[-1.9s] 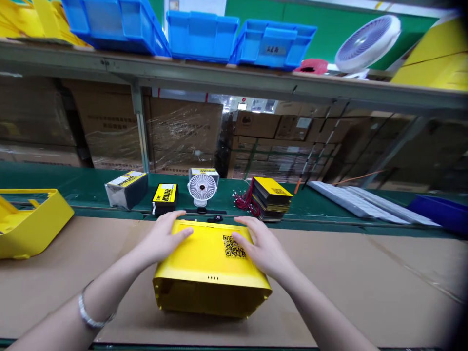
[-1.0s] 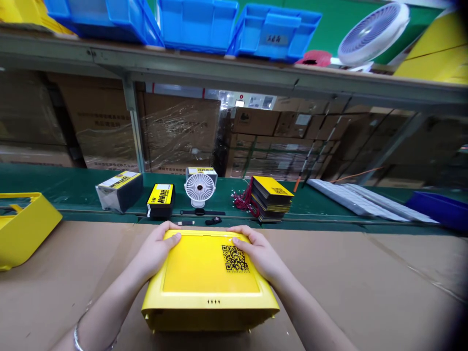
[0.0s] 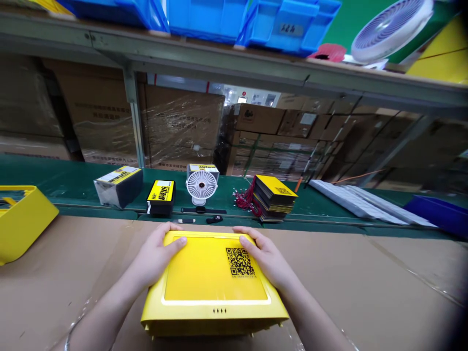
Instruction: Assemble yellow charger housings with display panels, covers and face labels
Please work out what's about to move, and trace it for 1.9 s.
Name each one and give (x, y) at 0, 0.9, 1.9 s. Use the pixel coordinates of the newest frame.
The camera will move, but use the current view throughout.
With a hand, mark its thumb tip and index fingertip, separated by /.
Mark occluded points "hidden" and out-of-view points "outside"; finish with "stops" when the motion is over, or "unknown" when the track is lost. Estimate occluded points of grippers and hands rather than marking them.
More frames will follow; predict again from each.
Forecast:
yellow charger housing: (214, 283) (210, 286) (197, 335)
yellow and black face label: (161, 190) (154, 198) hidden
left hand: (186, 236)/(183, 233) (151, 212)/(153, 207) outside/(253, 331)
right hand: (240, 239)/(234, 229) (234, 249)/(232, 240) outside

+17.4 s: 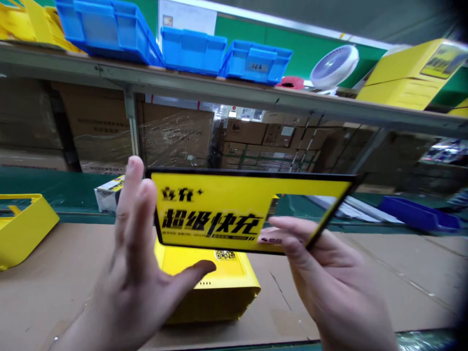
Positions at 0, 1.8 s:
yellow and black face label: (245, 212) (200, 251)
right hand: (282, 241)/(276, 220) (206, 239)/(203, 222)

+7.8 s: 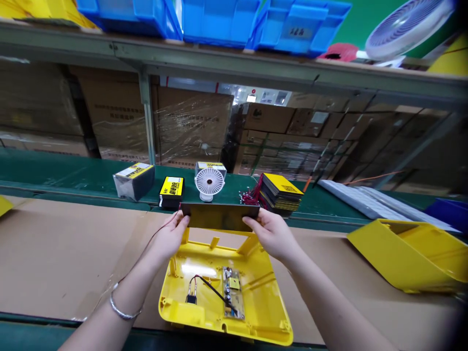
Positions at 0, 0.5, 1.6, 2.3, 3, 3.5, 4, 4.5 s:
yellow charger housing: (223, 288) (223, 288) (235, 292) (233, 290) (241, 298) (220, 260) (225, 261) (224, 258)
yellow QR code display panel: (219, 216) (221, 222) (215, 239) (226, 239) (225, 241) (222, 243) (226, 249) (226, 247)
left hand: (190, 216)/(190, 213) (190, 217)/(193, 216) (194, 229)/(200, 223) (194, 232)/(191, 229) (193, 232)/(195, 233) (166, 271)/(193, 257) (198, 219)/(198, 218) (198, 205)/(197, 211)
right hand: (242, 219)/(239, 214) (245, 222)/(239, 218) (218, 231)/(227, 233) (198, 247)/(198, 248) (256, 238)/(255, 240) (265, 283)/(258, 268) (249, 231)/(244, 221) (249, 220)/(245, 224)

